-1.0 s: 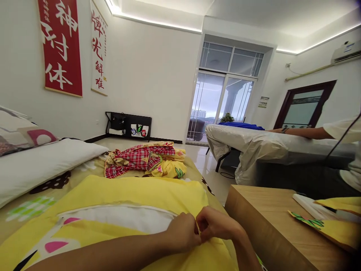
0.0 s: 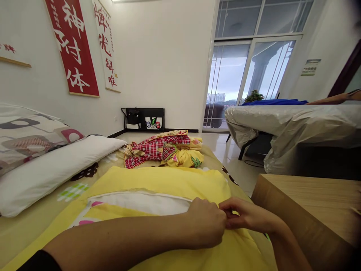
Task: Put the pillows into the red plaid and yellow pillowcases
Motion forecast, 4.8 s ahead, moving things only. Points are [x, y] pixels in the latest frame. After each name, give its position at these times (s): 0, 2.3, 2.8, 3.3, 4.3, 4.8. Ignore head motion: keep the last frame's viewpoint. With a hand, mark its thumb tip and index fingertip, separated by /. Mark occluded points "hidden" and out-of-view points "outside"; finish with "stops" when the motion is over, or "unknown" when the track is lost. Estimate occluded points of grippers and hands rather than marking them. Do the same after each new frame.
pillow in yellow cartoon pillowcase: [152, 211] [157, 199] [151, 200] [156, 202] [155, 182] [158, 193]
right hand: [223, 227]/[233, 223] [222, 226]/[220, 220] [179, 206]/[175, 188] [198, 209]/[203, 186] [236, 133]/[238, 140] [260, 205]/[252, 201]

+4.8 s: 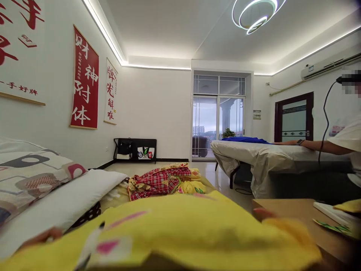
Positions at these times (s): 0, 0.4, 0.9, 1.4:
pillow in yellow cartoon pillowcase: [169, 233] [167, 248] stops

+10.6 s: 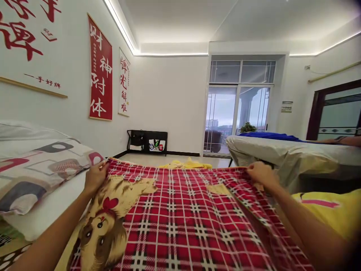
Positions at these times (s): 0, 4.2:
red plaid pillowcase: [175, 218] [165, 261]
left hand: [109, 163]/[108, 166] [99, 270]/[109, 241]
right hand: [248, 169]/[247, 171] outside

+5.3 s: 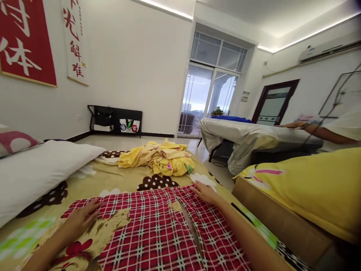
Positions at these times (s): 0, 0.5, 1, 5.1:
red plaid pillowcase: [149, 233] [155, 227] [155, 227] outside
pillow with gray and pink pattern: [14, 143] [14, 143] [14, 143] [202, 211]
left hand: [92, 213]/[97, 204] [181, 212]/[176, 221] [185, 217]/[186, 221] outside
right hand: [189, 191]/[190, 184] [218, 195]/[215, 191] unknown

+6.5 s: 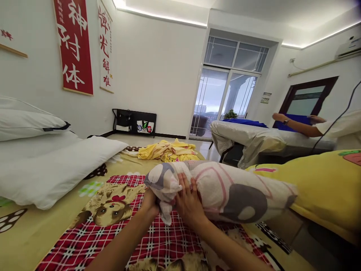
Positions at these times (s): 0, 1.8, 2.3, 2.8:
red plaid pillowcase: [138, 230] [148, 218] [138, 207] [144, 209]
pillow with gray and pink pattern: [220, 192] [235, 179] [246, 200] [243, 202]
left hand: [162, 179]/[166, 178] [181, 190]/[180, 196] [178, 179]/[176, 186] [179, 167]/[181, 175]
right hand: [174, 196]/[173, 188] [191, 161]/[188, 161] [191, 190]/[189, 190] [179, 186]/[178, 183]

